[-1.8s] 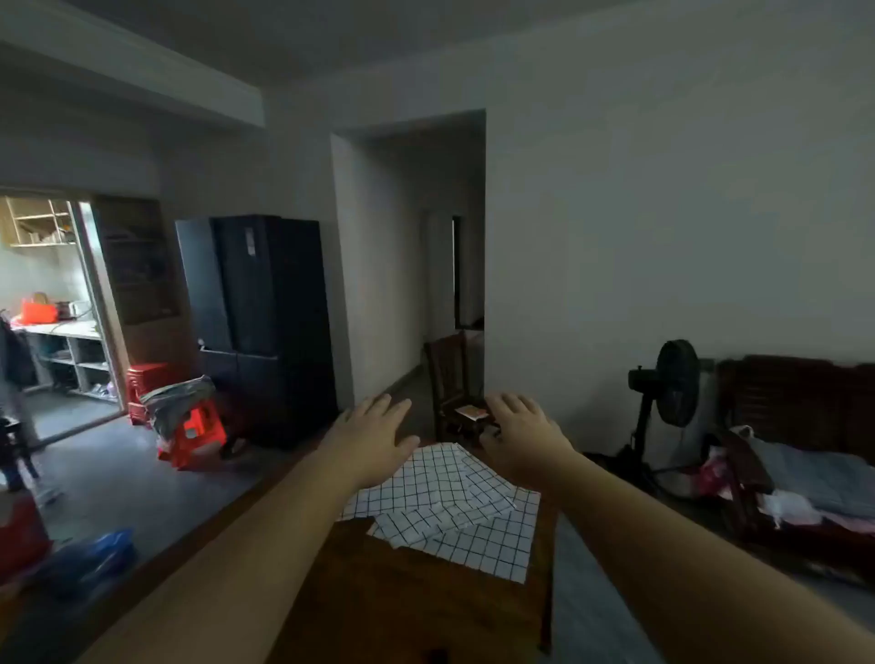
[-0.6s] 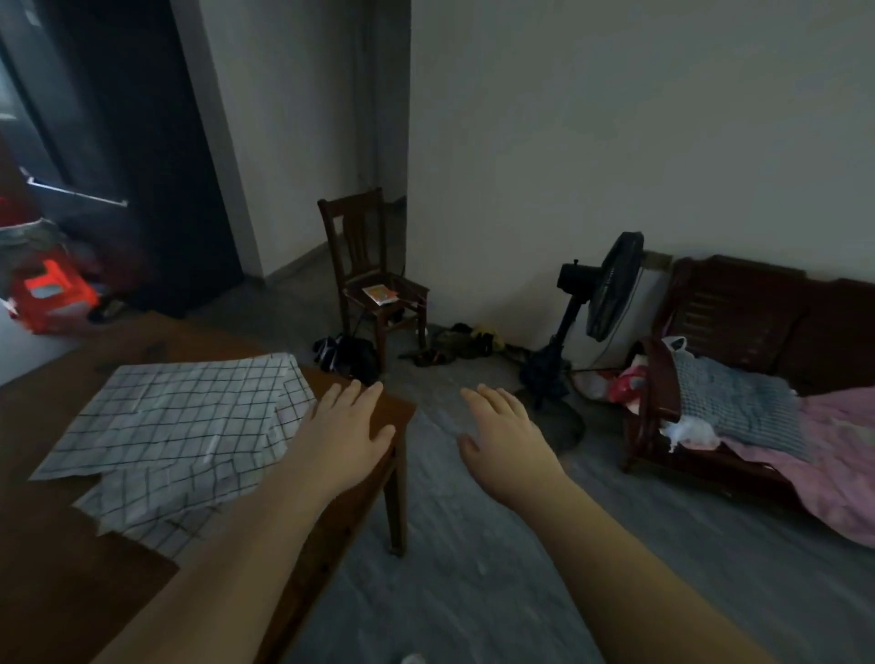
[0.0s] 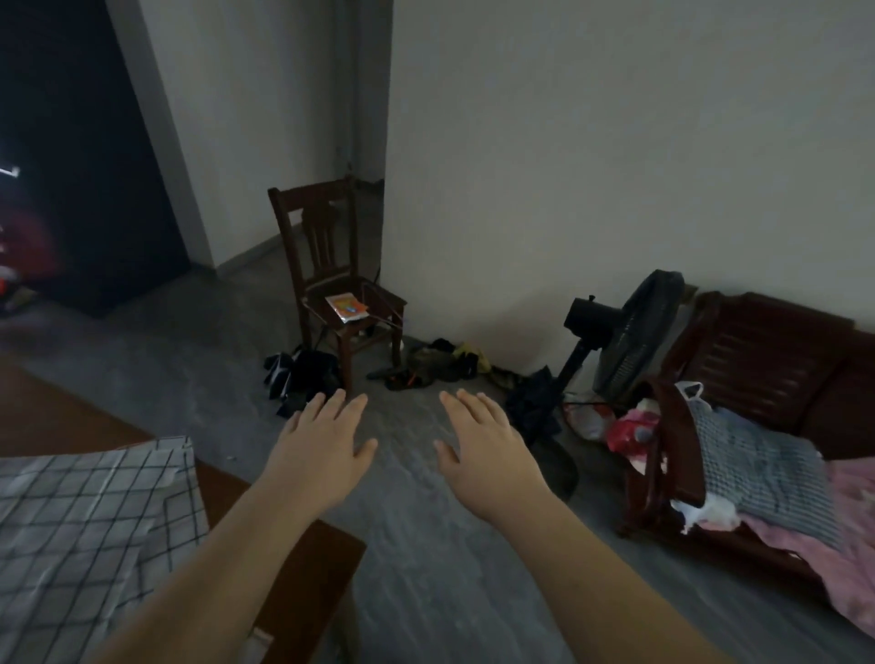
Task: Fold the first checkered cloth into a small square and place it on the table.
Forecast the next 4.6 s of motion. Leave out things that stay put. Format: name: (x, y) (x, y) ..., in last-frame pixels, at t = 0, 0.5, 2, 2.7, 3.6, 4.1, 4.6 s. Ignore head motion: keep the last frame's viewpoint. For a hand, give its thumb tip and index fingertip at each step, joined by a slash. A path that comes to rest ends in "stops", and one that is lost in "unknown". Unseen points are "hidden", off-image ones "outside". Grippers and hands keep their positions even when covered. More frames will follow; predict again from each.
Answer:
white checkered cloth: (62, 537) (62, 537) (2, 589) outside (25, 595) (48, 556) (38, 571)
left hand: (377, 431)/(363, 382) (354, 348)/(330, 323) (82, 509)/(37, 546) (87, 484)/(48, 523) (194, 455)/(147, 470) (174, 437)/(167, 440) outside
right hand: (434, 433)/(446, 382) (389, 330)/(383, 303) (94, 435)/(51, 458) (25, 451)/outside (113, 401)/(91, 429) (80, 380)/(77, 392) outside

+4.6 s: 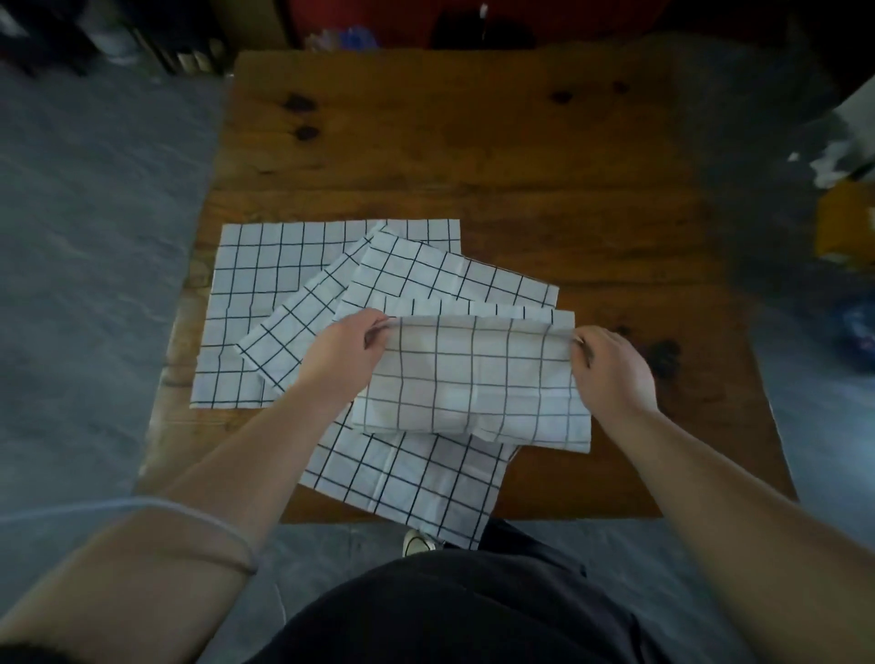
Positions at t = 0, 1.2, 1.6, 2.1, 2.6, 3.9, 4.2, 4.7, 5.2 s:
white checkered cloth: (473, 379) (471, 347) (465, 340) (465, 338) (463, 338) (464, 337) (462, 336) (429, 361) (341, 478)
left hand: (387, 329)/(389, 334) (429, 415)/(425, 370) (417, 417)/(409, 366) (461, 439)/(454, 392) (401, 438)/(385, 393) (451, 398)/(452, 382) (457, 394)/(450, 384) (408, 389)/(413, 376) (326, 424)/(317, 425)
right hand: (579, 339)/(572, 336) (526, 426)/(525, 384) (538, 409)/(547, 367) (465, 437)/(467, 392) (532, 431)/(550, 392) (482, 394)/(478, 391) (476, 385)/(478, 390) (465, 396)/(458, 390) (383, 428)/(372, 404)

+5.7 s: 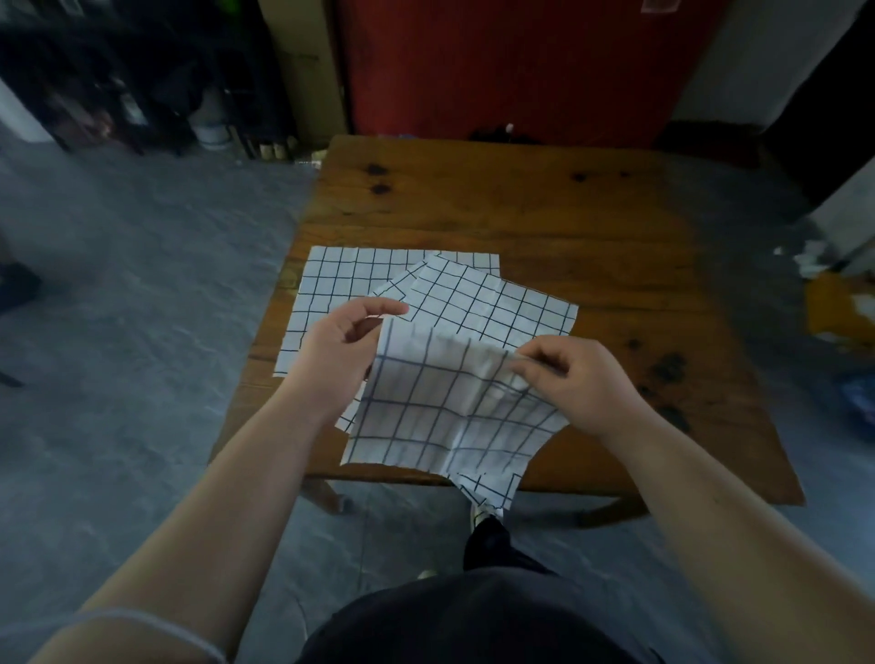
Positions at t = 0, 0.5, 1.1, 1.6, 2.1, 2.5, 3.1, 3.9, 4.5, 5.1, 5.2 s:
white checkered cloth: (451, 404) (599, 354) outside outside outside outside outside outside outside outside outside
left hand: (379, 328)/(404, 309) (514, 233)/(532, 266) outside outside outside outside outside outside outside outside outside
right hand: (510, 362)/(511, 374) (668, 289)/(655, 304) outside outside outside outside outside outside outside outside outside

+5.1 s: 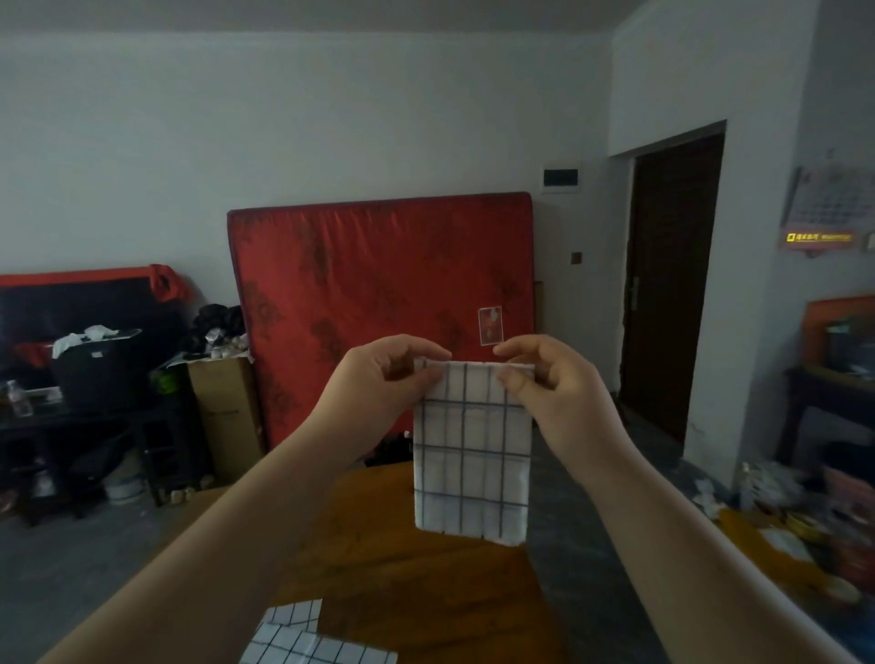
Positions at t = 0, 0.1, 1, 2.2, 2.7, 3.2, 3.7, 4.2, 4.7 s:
white checkered cloth: (473, 452) (478, 453) (467, 485) (445, 471) (487, 442) (460, 457) (478, 460) (453, 460) (448, 455)
left hand: (439, 365)/(448, 356) (437, 368)/(448, 356) (463, 388)/(463, 388) (460, 399)/(453, 413) (437, 429)/(442, 438) (447, 408)/(451, 408) (439, 434)/(442, 453) (424, 425)/(439, 434) (415, 399)/(429, 406)
right hand: (501, 367)/(496, 351) (513, 363)/(507, 347) (467, 397)/(470, 402) (463, 395)/(459, 394) (509, 347)/(501, 356) (479, 370)/(471, 380) (499, 360)/(492, 367) (466, 378)/(459, 379) (461, 391)/(447, 396)

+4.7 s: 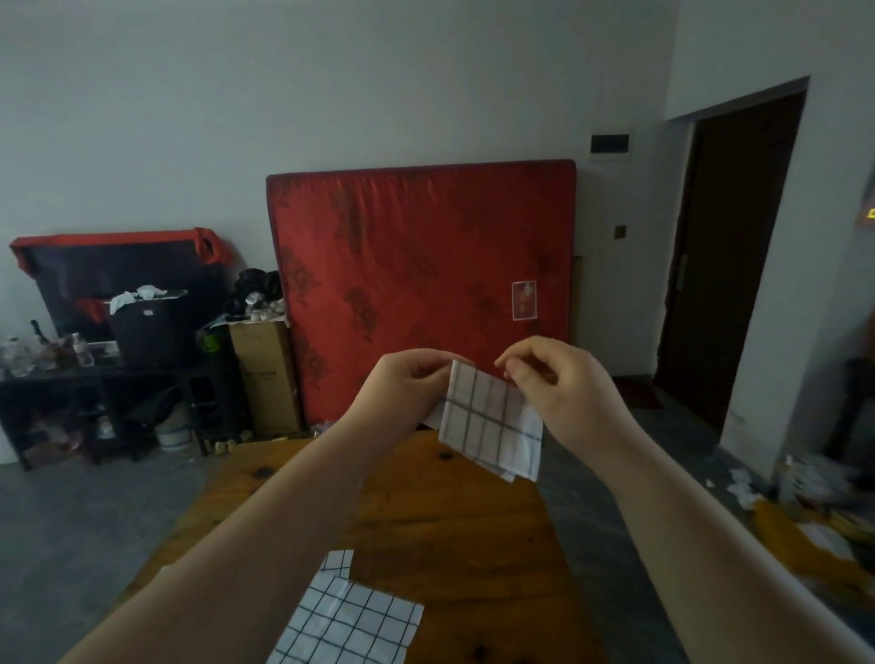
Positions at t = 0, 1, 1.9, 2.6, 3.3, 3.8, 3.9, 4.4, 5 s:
white checkered cloth: (491, 422) (487, 411) (495, 413) (500, 441) (477, 429) (423, 427) (390, 426) (395, 511) outside
left hand: (458, 364)/(472, 372) (460, 372)/(451, 366) (458, 357)/(464, 359) (500, 361)/(501, 369) (470, 349)/(476, 359) (416, 349)/(421, 359) (384, 347)/(388, 355) (412, 426)/(415, 431) (826, 574)/(823, 586)
right hand: (507, 358)/(493, 362) (506, 360)/(497, 369) (524, 355)/(509, 365) (499, 367)/(490, 383) (535, 377)/(519, 385) (466, 410)/(454, 428) (444, 420)/(431, 438) (423, 470)/(413, 484) outside

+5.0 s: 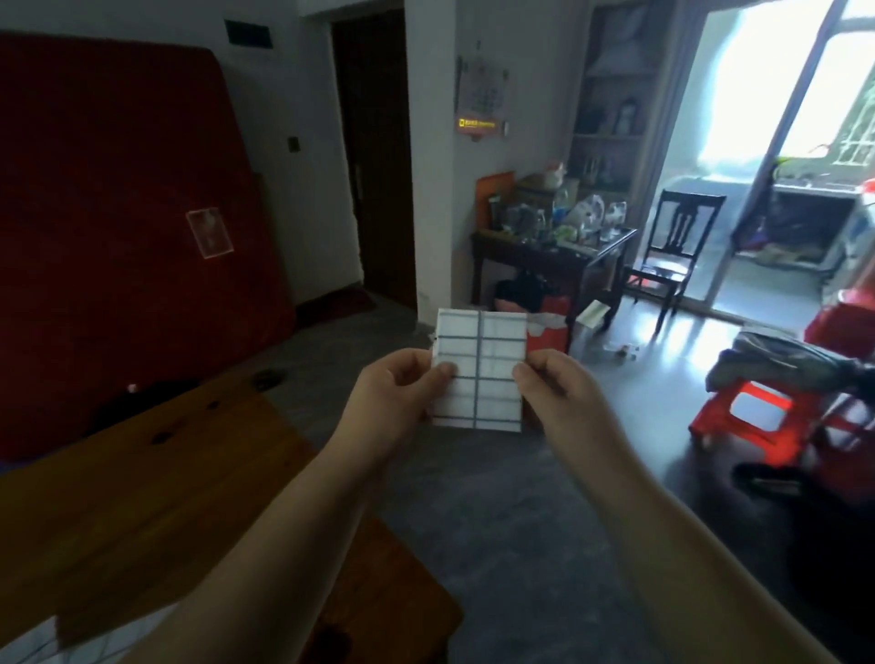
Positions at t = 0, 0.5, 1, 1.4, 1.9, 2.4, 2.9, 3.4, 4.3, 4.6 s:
white checkered cloth: (479, 370) (699, 290) (595, 240) (477, 205) (382, 194) (268, 207) (138, 225) (3, 276) (91, 399) (125, 413)
left hand: (450, 364)/(451, 373) (675, 296)/(671, 292) (577, 254)/(576, 250) (465, 212)/(465, 210) (375, 198)/(374, 197) (265, 213)/(264, 211) (139, 232)/(138, 231) (15, 282)/(13, 281) (112, 395)/(115, 406) (148, 412)/(151, 406)
right hand: (514, 368)/(505, 374) (711, 306)/(704, 310) (607, 251)/(604, 247) (485, 208)/(484, 210) (389, 195)/(388, 195) (277, 205)/(276, 204) (148, 221)/(150, 220) (12, 273)/(19, 272) (74, 409)/(73, 412) (109, 423)/(108, 420)

